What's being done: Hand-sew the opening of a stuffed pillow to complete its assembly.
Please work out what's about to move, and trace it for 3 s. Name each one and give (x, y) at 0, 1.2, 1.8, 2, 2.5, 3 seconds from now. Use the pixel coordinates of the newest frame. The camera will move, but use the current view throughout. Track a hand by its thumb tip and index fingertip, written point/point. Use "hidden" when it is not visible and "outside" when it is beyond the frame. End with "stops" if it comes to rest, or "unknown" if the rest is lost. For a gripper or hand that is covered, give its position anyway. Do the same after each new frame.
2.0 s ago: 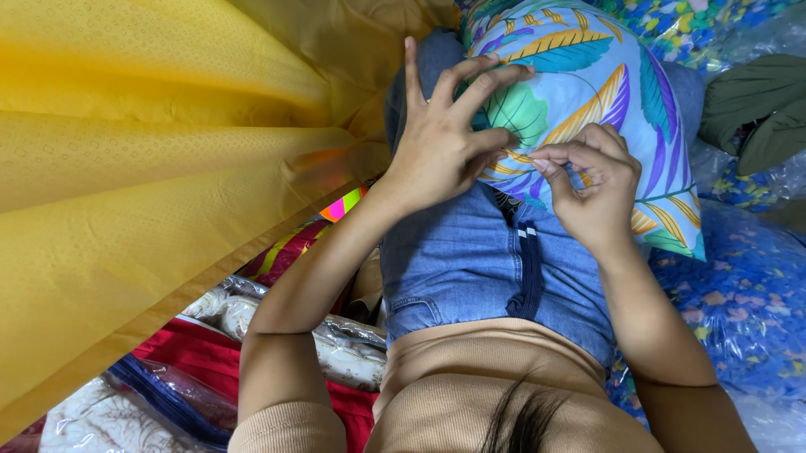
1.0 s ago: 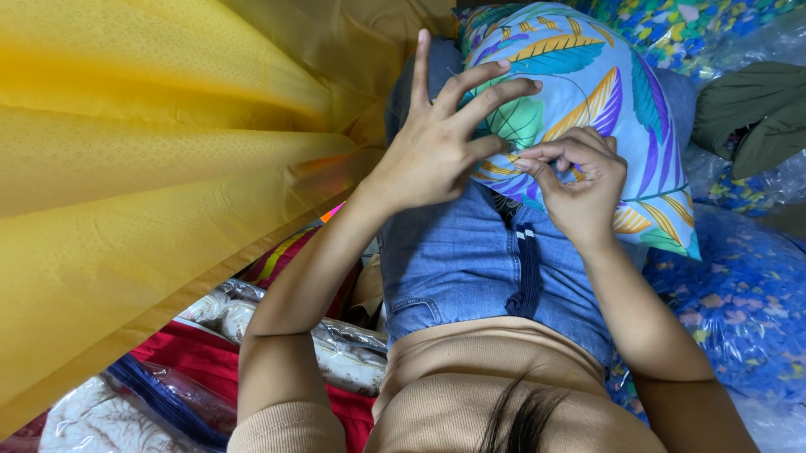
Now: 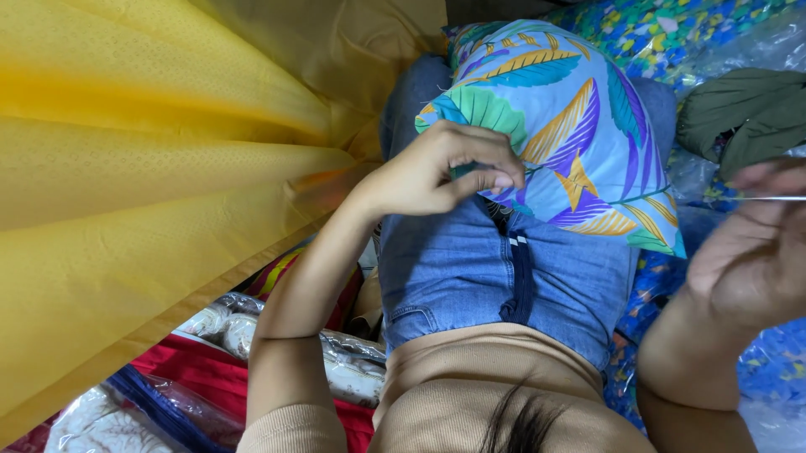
sewing needle with thread: (768, 198) (631, 230) (636, 221) (535, 232) (645, 181) (530, 157)
left hand: (512, 179)/(519, 189) (448, 60)/(456, 55) (434, 88)/(447, 86) (485, 189)/(505, 190) (528, 254)/(525, 266) (453, 135)/(472, 101)
right hand: (801, 200)/(770, 201) (599, 244)/(643, 241) (599, 216)/(640, 226) (568, 233)/(550, 230) (614, 213)/(592, 216) (554, 159)/(541, 153)

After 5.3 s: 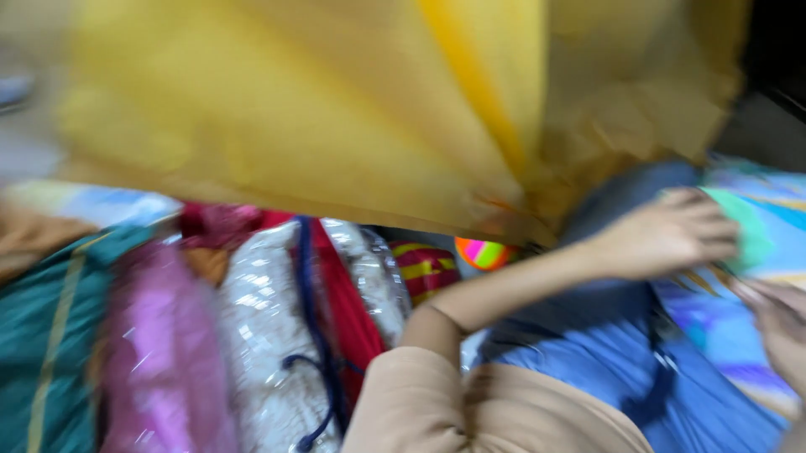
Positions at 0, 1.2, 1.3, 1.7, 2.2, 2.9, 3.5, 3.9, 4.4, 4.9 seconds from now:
blue leaf-print pillow: (762, 258) (796, 312) (796, 311) (795, 311) (787, 304) outside outside outside outside outside
sewing needle with thread: (730, 279) (709, 293) (709, 292) (702, 293) (779, 326) outside outside outside outside (625, 359)
left hand: (724, 260)/(728, 255) (688, 277)/(705, 272) (689, 276)/(706, 271) (698, 275)/(706, 278) (614, 149)/(601, 134) (694, 275)/(744, 266) (705, 289)/(695, 279) (702, 281)/(684, 283) (673, 279)/(637, 275) (654, 314)/(661, 333)
right hand: (745, 292)/(735, 284) (727, 309)/(719, 299) (726, 305)/(719, 295) (715, 301)/(715, 298) (780, 334)/(796, 326) (795, 428)/outside (795, 452)/outside outside outside (635, 373)/(616, 378)

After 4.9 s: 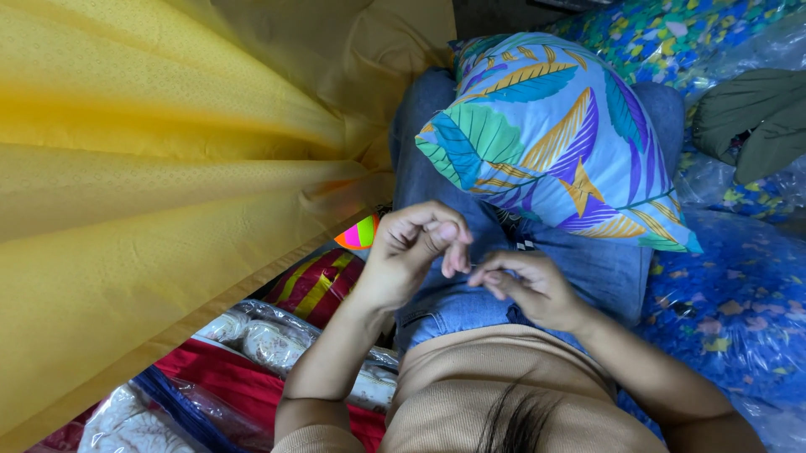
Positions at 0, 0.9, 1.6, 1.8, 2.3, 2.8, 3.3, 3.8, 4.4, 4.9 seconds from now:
blue leaf-print pillow: (560, 136) (560, 136) (553, 128) (553, 129) (551, 130) (549, 130) (549, 133) (549, 135) (536, 139) (566, 140)
sewing needle with thread: (474, 267) hidden (502, 156) (498, 156) (490, 154) (493, 163) (490, 164) (483, 162) (656, 157) (625, 209)
left hand: (458, 226)/(473, 237) (468, 191)/(470, 179) (468, 139)/(469, 139) (469, 140)/(468, 139) (467, 141)/(466, 140) (466, 142)/(465, 141) (467, 136)/(463, 135) (456, 160)/(470, 154) (509, 191)/(531, 158) (514, 89)/(515, 110)
right hand: (486, 273)/(478, 286) (675, 175)/(650, 162) (530, 140)/(512, 150) (528, 139)/(507, 149) (526, 145)/(497, 150) (509, 161)/(504, 169) (500, 162)/(500, 171) (491, 161)/(492, 167) (654, 187)/(676, 150) (618, 242)/(687, 183)

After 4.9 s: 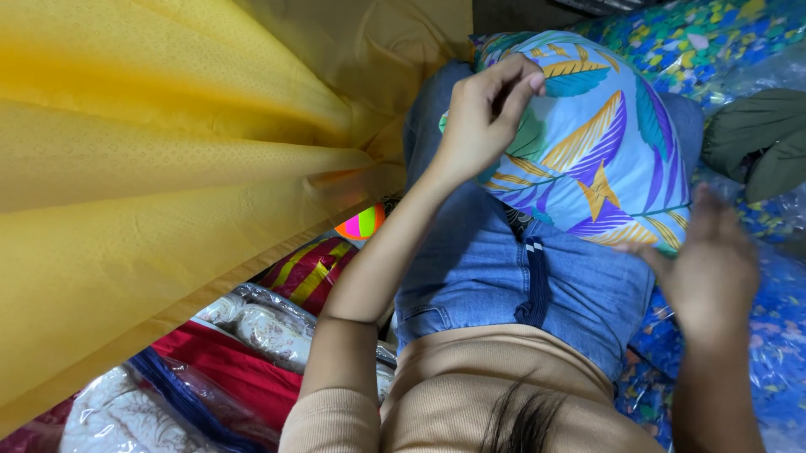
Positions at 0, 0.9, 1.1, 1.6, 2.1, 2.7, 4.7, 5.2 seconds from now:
sewing needle with thread: (641, 208) (594, 271) (595, 261) (619, 192) (525, 163) (520, 161) hidden hidden
left hand: (538, 80)/(537, 102) (576, 276)/(580, 272) (561, 264)/(585, 268) (533, 249)/(559, 223) (485, 121)/(481, 118) (481, 119)/(480, 119) (545, 132)/(550, 150) (509, 71)/(515, 81)
right hand: (623, 244)/(697, 188) (608, 280)/(581, 265) (612, 248)/(586, 250) (617, 187)/(621, 170) (535, 175)/(536, 165) (534, 171)/(530, 160) unknown

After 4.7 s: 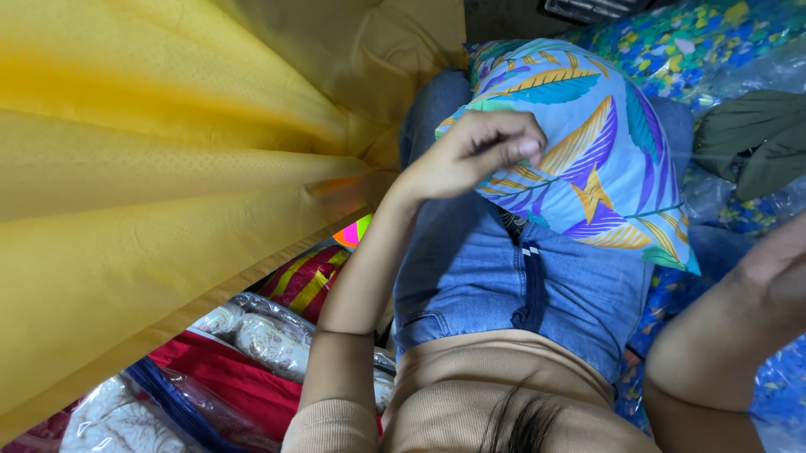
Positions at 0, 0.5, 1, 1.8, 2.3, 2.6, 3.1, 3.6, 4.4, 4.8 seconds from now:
blue leaf-print pillow: (574, 146) (567, 148) (569, 151) (564, 137) (565, 132) (561, 126) (558, 125) (558, 126) (567, 134) (567, 134)
sewing needle with thread: hidden hidden hidden (650, 211) (506, 155) (504, 151) (499, 151) (490, 151) hidden hidden
left hand: (540, 142)/(546, 159) (504, 83)/(510, 93) (486, 117)/(493, 132) (531, 278)/(542, 275) (471, 121)/(459, 105) (467, 112)/(459, 109) (465, 110)/(456, 110) (460, 108)/(451, 109) (518, 121)/(517, 106) (511, 144)/(511, 167)

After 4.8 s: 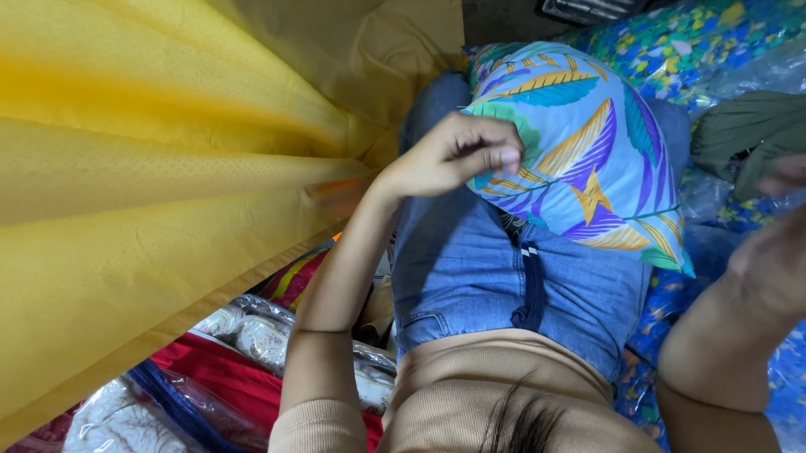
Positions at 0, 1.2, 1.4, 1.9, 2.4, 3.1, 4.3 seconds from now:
blue leaf-print pillow: (574, 147) (574, 147) (574, 147) (574, 147) (557, 140) (559, 142) (563, 143)
sewing needle with thread: hidden (534, 255) (533, 270) (648, 236) (506, 163) (502, 165) hidden
left hand: (514, 153)/(513, 175) (523, 277)/(526, 279) (503, 269)/(501, 261) (503, 258)/(512, 256) (461, 152)/(434, 123) (455, 128)/(448, 127) (496, 155)/(481, 172)
right hand: (724, 246)/(788, 178) (529, 285)/(524, 253) (566, 275)/(544, 278) (653, 241)/(653, 233) (520, 164)/(511, 164) (515, 159)/(506, 162) (803, 243)/(748, 245)

